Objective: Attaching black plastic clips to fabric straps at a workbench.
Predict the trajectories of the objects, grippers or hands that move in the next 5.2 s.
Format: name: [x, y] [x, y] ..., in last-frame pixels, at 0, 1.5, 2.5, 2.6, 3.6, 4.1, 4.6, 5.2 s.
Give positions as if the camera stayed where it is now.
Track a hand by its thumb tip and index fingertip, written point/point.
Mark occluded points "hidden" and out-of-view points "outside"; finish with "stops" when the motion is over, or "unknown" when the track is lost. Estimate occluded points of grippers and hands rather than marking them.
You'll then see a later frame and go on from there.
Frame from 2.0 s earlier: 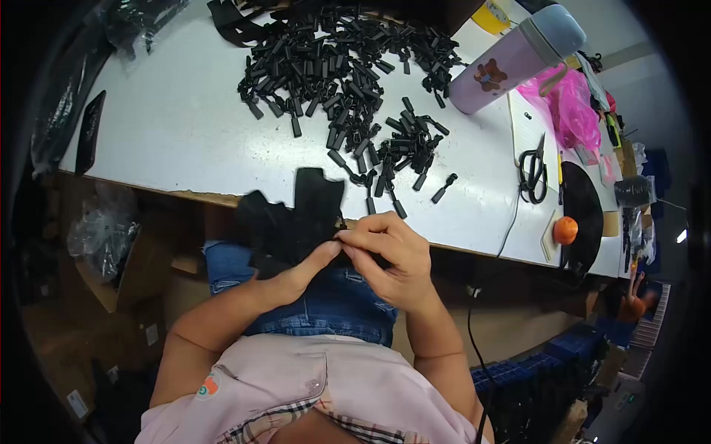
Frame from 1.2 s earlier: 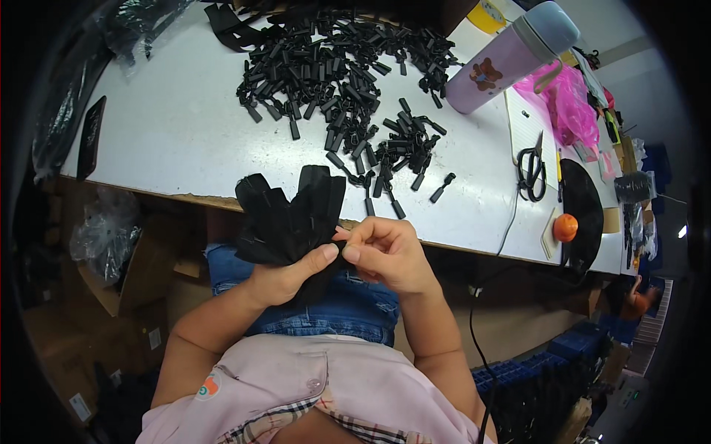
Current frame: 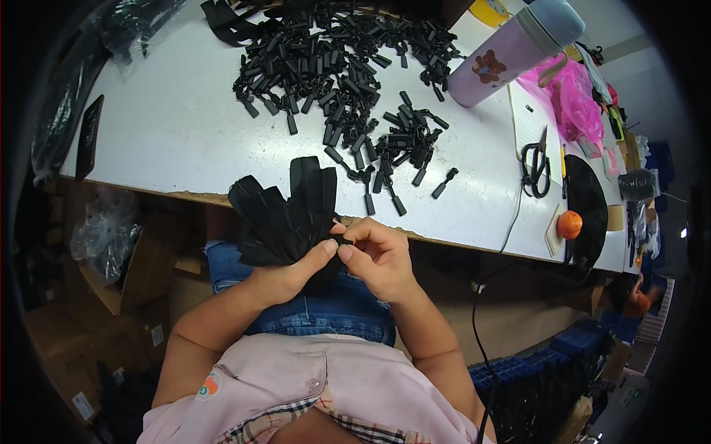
bundle of black fabric straps: [289, 222] [271, 218] [280, 290] [289, 307] [291, 220] [280, 215] [285, 223] [278, 219]
black plastic clip: [339, 160] [339, 160] [339, 160] [339, 160] [333, 226] [340, 221] [341, 210] [336, 219]
left hand: [331, 246]/[338, 226] [316, 232]/[315, 231] [323, 265]/[326, 250] [324, 268]/[327, 256] [330, 237]/[335, 219] [320, 238]/[327, 219] [331, 239]/[339, 220] [326, 236]/[328, 227]
right hand: [342, 248]/[345, 248] [331, 263]/[331, 248] [332, 246]/[332, 250] [330, 246]/[330, 250] [343, 234]/[346, 225] [343, 239]/[344, 236] [339, 240]/[343, 237] [336, 240]/[341, 233]

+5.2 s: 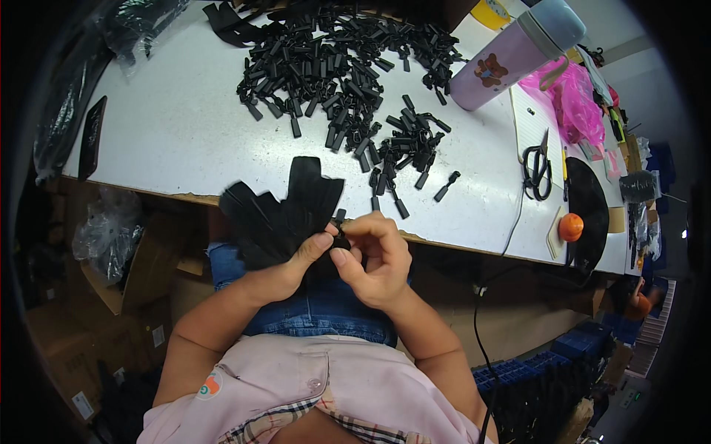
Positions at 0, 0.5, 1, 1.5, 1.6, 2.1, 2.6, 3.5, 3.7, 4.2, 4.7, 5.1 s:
bundle of black fabric straps: [282, 222] [300, 216] [290, 286] [295, 220] [297, 221] [301, 226] [285, 213] [295, 217] [292, 214] [298, 228] [280, 202] [297, 215]
black plastic clip: [374, 196] [374, 196] [374, 196] [373, 180] [369, 180] [351, 228] [339, 218] [345, 233] [343, 226] hidden hidden hidden
left hand: [329, 239]/[331, 230] [332, 247]/[333, 216] [328, 256]/[329, 241] [330, 242]/[332, 230] [331, 244]/[334, 231] [342, 241]/[347, 221] [333, 228]/[335, 208] [333, 236]/[342, 215] [332, 232]/[340, 213] [340, 244]/[344, 228] [318, 220]/[325, 210] [330, 260]/[334, 223]
right hand: [339, 243]/[345, 236] [333, 241]/[340, 230] [344, 244]/[340, 244] [397, 163]/[399, 154] [397, 162]/[399, 154] [358, 228]/[361, 225] [345, 232]/[350, 223] [353, 234]/[352, 238] [348, 231]/[346, 234] [350, 241]/[346, 237] [326, 268]/[335, 256] [340, 260]/[345, 251]

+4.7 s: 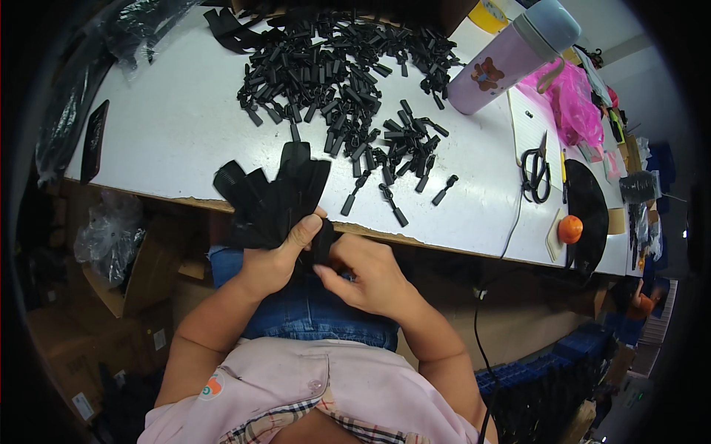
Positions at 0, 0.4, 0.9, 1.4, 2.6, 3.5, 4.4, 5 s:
bundle of black fabric straps: [278, 206] [294, 219] [286, 239] [289, 217] [302, 229] [290, 223] [300, 227] [300, 230]
black plastic clip: [394, 208] [394, 208] [394, 208] [388, 192] [364, 203] [342, 235] [343, 237] [346, 244]
left hand: [315, 223]/[322, 214] [327, 263]/[331, 226] [327, 257]/[330, 243] [328, 240]/[329, 223] [340, 245]/[344, 224] [333, 243]/[343, 223] [335, 244]/[346, 224] [331, 242]/[338, 233]
right hand: [323, 271]/[332, 259] [337, 263]/[342, 254] [345, 232]/[350, 221] [390, 196]/[399, 192] [357, 241]/[356, 231] [346, 245]/[349, 242] [348, 243]/[349, 242] [343, 251]/[349, 242]

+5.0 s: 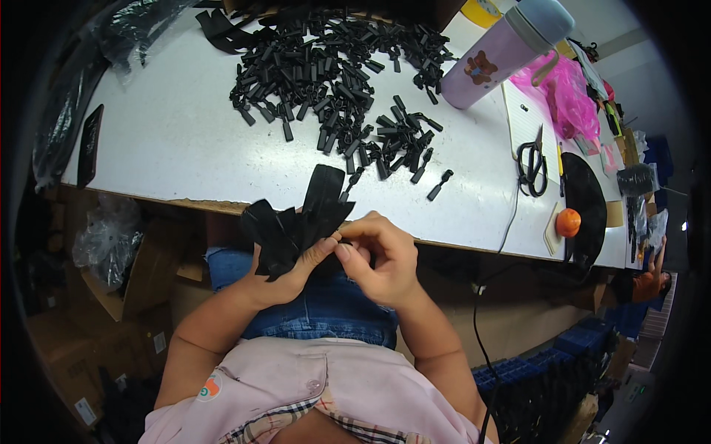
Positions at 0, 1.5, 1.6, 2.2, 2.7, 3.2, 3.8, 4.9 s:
bundle of black fabric straps: [298, 228] [296, 217] [288, 219] [263, 201] [269, 202] [274, 202] [275, 211] [273, 214]
left hand: [330, 239]/[336, 231] [330, 266]/[333, 234] [329, 264]/[332, 234] [296, 226]/[306, 213] [306, 226]/[305, 211] [299, 223]/[302, 200] [302, 228]/[303, 205] [302, 225]/[305, 208]
right hand: [341, 249]/[348, 239] [351, 259]/[352, 251] [347, 261]/[348, 254] [365, 181]/[367, 173] [374, 171]/[380, 166] [343, 227]/[346, 220] [335, 249]/[337, 236] [344, 233]/[348, 231]

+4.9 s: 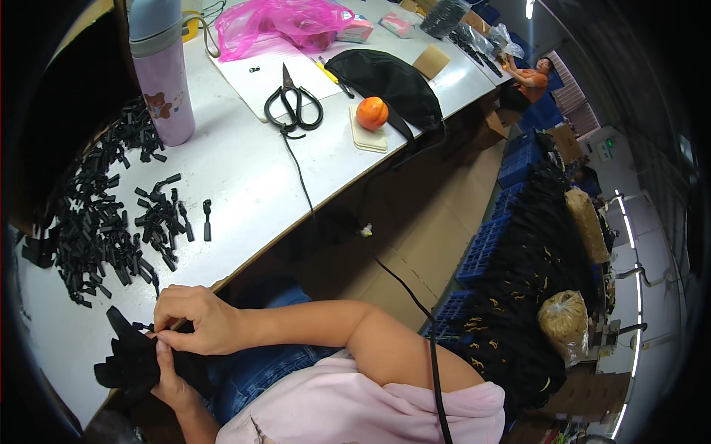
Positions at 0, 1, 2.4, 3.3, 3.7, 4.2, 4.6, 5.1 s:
bundle of black fabric straps: [132, 360] [151, 345] [158, 342] [144, 347] [147, 345] [152, 347] [145, 350] [158, 357]
black plastic clip: [144, 327] [167, 331] [170, 329] [174, 329] [174, 328] [176, 327] [176, 335] [179, 338]
left hand: [161, 344]/[154, 330] [176, 339]/[169, 328] [181, 335]/[171, 324] [168, 341]/[162, 322] [171, 339]/[164, 320] [172, 340]/[164, 322] [169, 344]/[166, 325] [182, 347]/[174, 335]
right hand: [166, 334]/[167, 330] [177, 327]/[167, 324] [178, 325]/[170, 321] [179, 326]/[179, 323] [180, 331]/[181, 327] [183, 331]/[183, 330] stops

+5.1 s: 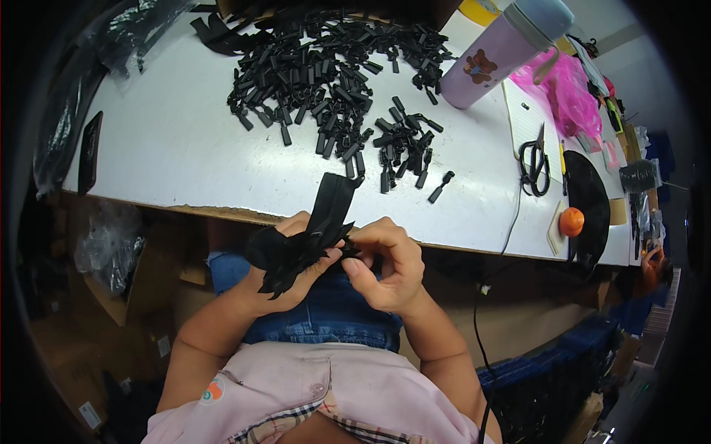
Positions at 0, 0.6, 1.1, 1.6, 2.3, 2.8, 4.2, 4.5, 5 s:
bundle of black fabric straps: [300, 241] [266, 252] [262, 136] [254, 148] [280, 166] [282, 152] [267, 125] [293, 144] [286, 155]
left hand: [339, 258]/[342, 242] [324, 252]/[323, 241] [274, 179]/[285, 178] [257, 191]/[266, 191] [294, 202]/[310, 196] [299, 179]/[313, 176] [282, 153]/[296, 153] [305, 166]/[311, 181] [314, 178]/[333, 174]
right hand: [355, 254]/[361, 245] [340, 280]/[343, 267] [357, 265]/[357, 251] [363, 268]/[362, 256] [335, 251]/[335, 245] [332, 284]/[335, 282] [313, 281]/[315, 278] [323, 285]/[324, 281] [336, 287]/[339, 280]

